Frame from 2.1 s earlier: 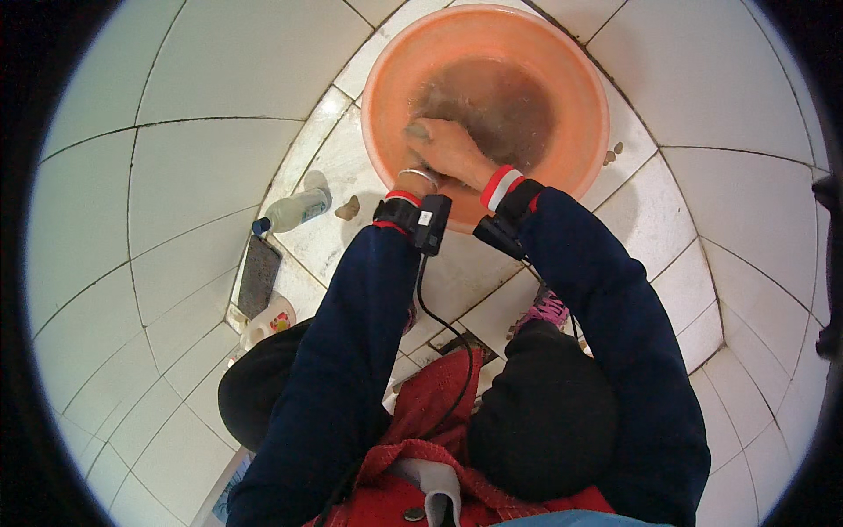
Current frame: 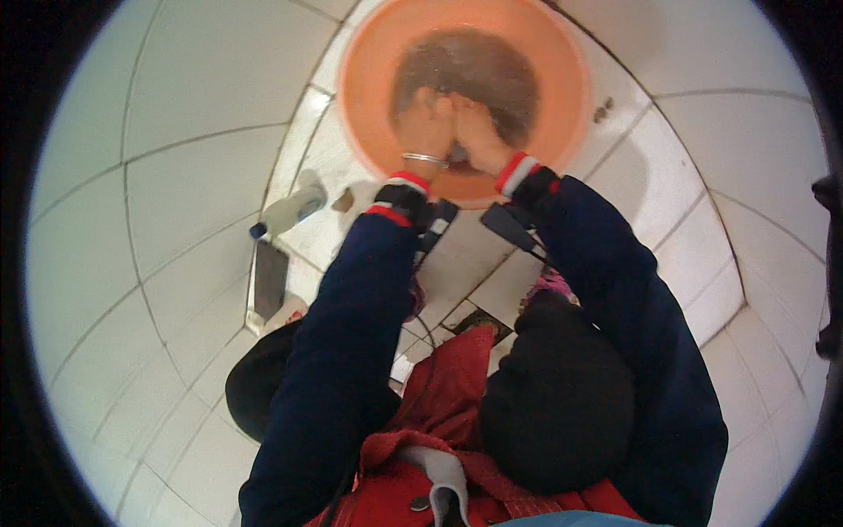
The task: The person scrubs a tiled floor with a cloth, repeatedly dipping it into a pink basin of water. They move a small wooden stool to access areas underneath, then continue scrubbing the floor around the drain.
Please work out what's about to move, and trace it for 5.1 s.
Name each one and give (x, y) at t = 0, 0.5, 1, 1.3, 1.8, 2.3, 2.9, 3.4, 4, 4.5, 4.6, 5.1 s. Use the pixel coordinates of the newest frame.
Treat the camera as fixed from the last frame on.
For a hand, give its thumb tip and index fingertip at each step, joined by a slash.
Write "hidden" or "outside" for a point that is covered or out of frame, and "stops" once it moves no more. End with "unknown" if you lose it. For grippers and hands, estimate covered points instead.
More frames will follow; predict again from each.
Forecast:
gray cleaning cloth: (456, 148) (435, 130) (457, 92) (469, 87) (672, 93) (603, 95) (709, 272) (565, 127) (654, 357) (718, 279) (716, 245) (684, 345)
left hand: (435, 105)/(427, 100) (427, 91)/(430, 90) (416, 78)/(416, 75) (429, 77)/(423, 73) (500, 88)/(495, 76) (452, 112)/(454, 104) (415, 122)/(414, 118) (439, 132)/(443, 129) (442, 121)/(445, 118) (461, 109)/(463, 108) (479, 108)/(482, 106) (482, 101)/(483, 101)
right hand: (433, 105)/(431, 110) (424, 104)/(427, 105) (495, 104)/(489, 110) (496, 105)/(502, 92) (663, 114)/(670, 86) (565, 118)/(581, 93) (697, 269)/(707, 269) (550, 157)/(550, 145) (647, 346)/(656, 351) (704, 268)/(712, 272) (698, 242)/(712, 233) (671, 341)/(685, 341)

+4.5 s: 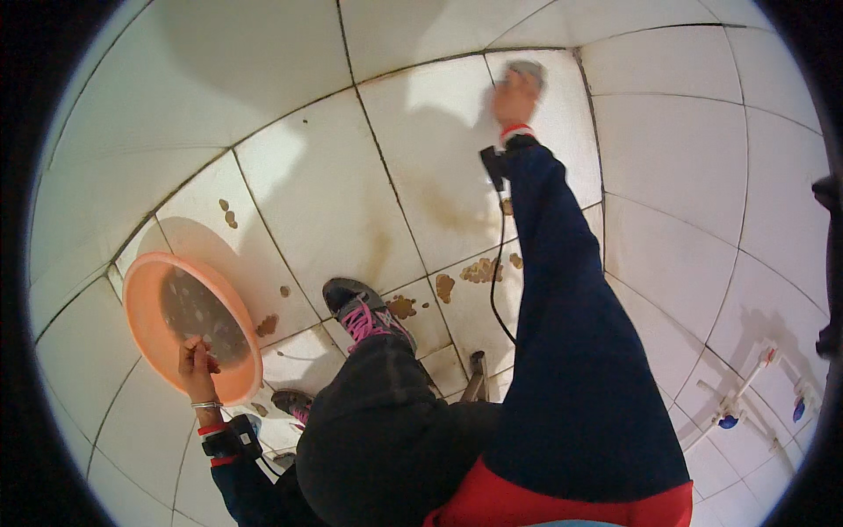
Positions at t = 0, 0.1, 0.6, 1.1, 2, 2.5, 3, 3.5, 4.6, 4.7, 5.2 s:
gray cleaning cloth: (523, 75) (472, 64) (592, 146) (553, 234) (312, 177) (223, 359) (227, 428) (155, 426) (209, 394) (221, 406) (287, 459)
pink plastic basin: (192, 328) (192, 328) (192, 328) (192, 328) (192, 328) (192, 328) (192, 328) (181, 341) (183, 376) stops
clear bottle with blue cap: (244, 423) (244, 423) (244, 423) (244, 423) (244, 423) (244, 423) (244, 423) (244, 423) (259, 438) (275, 450) (316, 458)
left hand: (198, 343)/(199, 339) (198, 334)/(199, 328) (190, 338)/(192, 332) (200, 371)/(202, 364) outside/(208, 522) (257, 468)/(237, 464) (263, 417)/(260, 425) (217, 356)/(207, 339) (261, 432)/(251, 442) (275, 441)/(266, 455) (314, 448)/(311, 458)
right hand: (497, 90)/(510, 80) (455, 90)/(452, 67) (579, 160)/(588, 144) (530, 235)/(545, 228) (334, 196)/(330, 184) (217, 353)/(218, 361) (219, 423)/(225, 428) (148, 429)/(152, 428) (222, 390)/(215, 402) (234, 401)/(229, 414) (294, 450)/(297, 461)

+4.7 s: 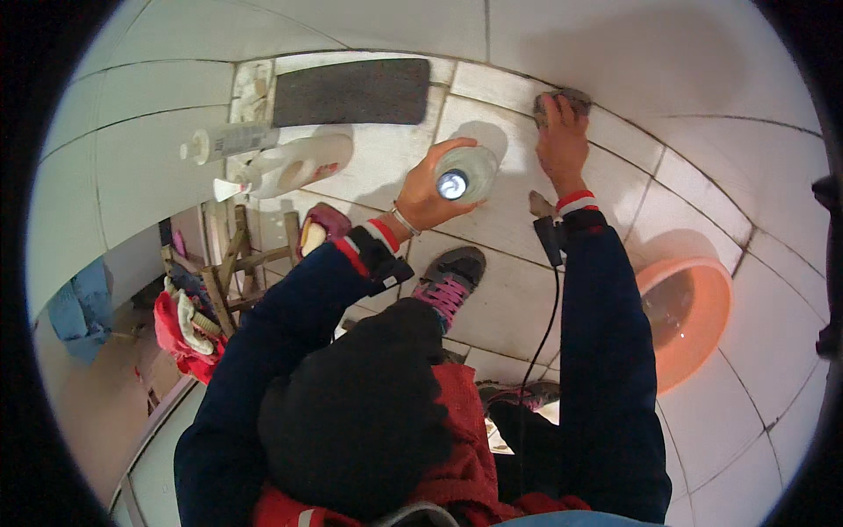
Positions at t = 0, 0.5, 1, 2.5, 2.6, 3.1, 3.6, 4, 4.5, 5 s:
gray cleaning cloth: (562, 104) (377, 70) (657, 178) (465, 105) (486, 85) (551, 105) (565, 160) (507, 215) (593, 196) (596, 173)
clear bottle with blue cap: (464, 175) (371, 177) (371, 170) (334, 147) (338, 130) (372, 101) stops
left hand: (481, 202)/(467, 143) (395, 194)/(373, 158) (396, 188)/(371, 154) (373, 157)/(351, 135) (379, 140)/(353, 121) (400, 115)/(361, 91) (399, 161)/(353, 131) (412, 168)/(385, 132) (423, 171)/(409, 140) (432, 177)/(425, 146)
right hand: (547, 128)/(542, 96) (387, 103)/(362, 86) (649, 191)/(660, 171) (478, 128)/(468, 118) (499, 109)/(493, 99) (554, 134)/(544, 111) (579, 185)/(569, 167) (521, 237)/(504, 224) (601, 222)/(599, 196) (608, 192)/(603, 164)

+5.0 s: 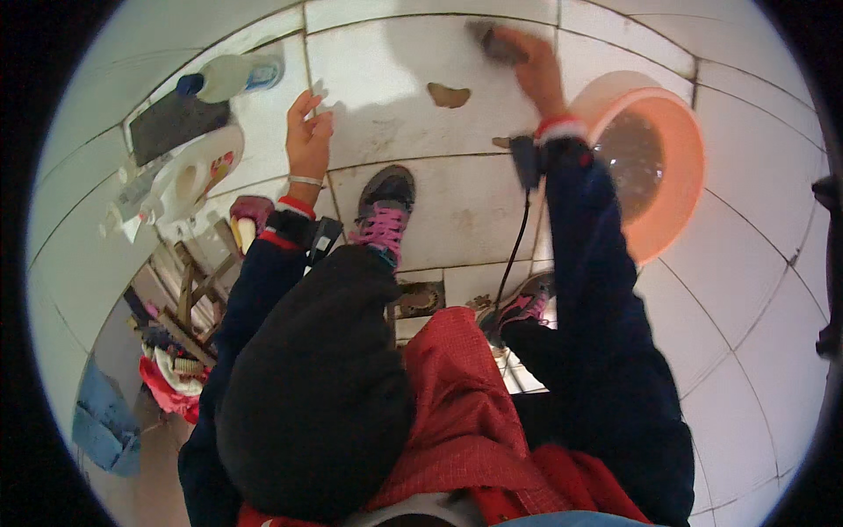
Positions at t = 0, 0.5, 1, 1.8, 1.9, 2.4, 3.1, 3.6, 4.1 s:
gray cleaning cloth: (495, 43) (461, 236) (472, 162) (416, 249) (403, 221) (370, 249) (553, 44) (465, 255) (548, 248)
left hand: (325, 118)/(307, 94) (300, 150)/(299, 124) unknown
right hand: (517, 58)/(499, 32) (471, 242)/(452, 235) (490, 166)/(471, 149) (422, 257)/(402, 257) (419, 225)/(399, 223) (378, 258)/(363, 253) (566, 61)/(565, 38) (483, 269)/(470, 249) (569, 256)/(560, 229)

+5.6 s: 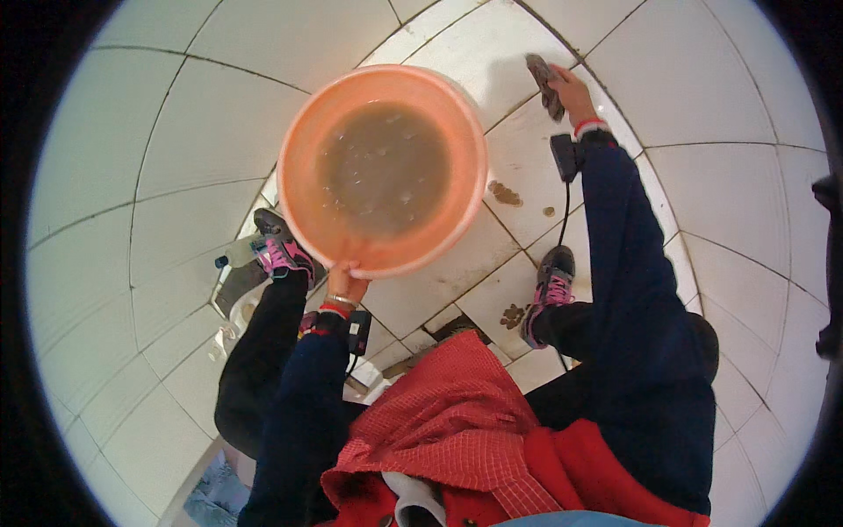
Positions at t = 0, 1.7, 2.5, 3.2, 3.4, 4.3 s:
gray cleaning cloth: (545, 87) (455, 267) (437, 238) (500, 190) (463, 330) (467, 312)
pink plastic basin: (382, 170) (350, 176) (342, 240) stops
left hand: (353, 262)/(358, 239) (326, 251)/(351, 241) (413, 279)/(419, 291) unknown
right hand: (549, 81)/(548, 66) (480, 252)/(462, 249) (452, 238)/(431, 232) (511, 200)/(497, 186) (484, 327)/(463, 321) (485, 315)/(466, 311)

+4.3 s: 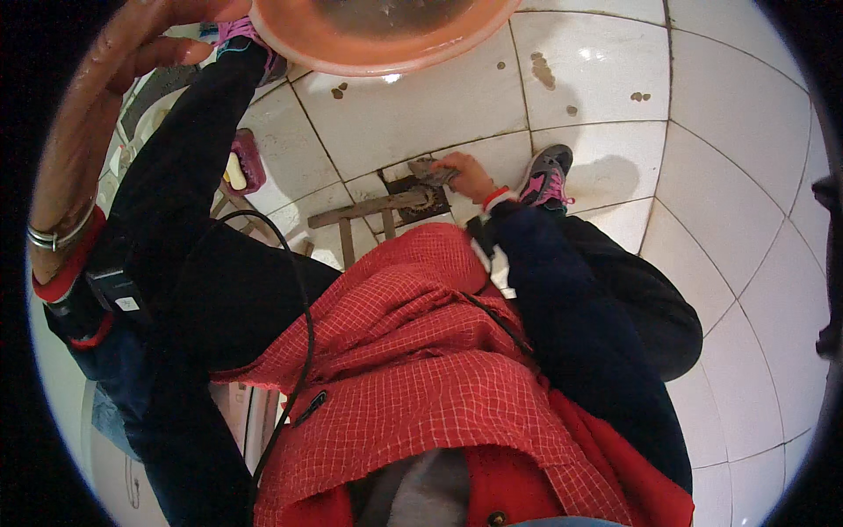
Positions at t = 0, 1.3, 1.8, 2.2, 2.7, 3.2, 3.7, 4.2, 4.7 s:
gray cleaning cloth: (432, 171) (300, 96) (408, 171) (417, 138) (457, 150) (490, 59) outside outside outside
right hand: (451, 180)/(433, 169) (319, 101)/(297, 95) (412, 190)/(400, 190) (438, 142)/(419, 137) (466, 146)/(453, 128) (529, 48)/(482, 29) outside outside outside

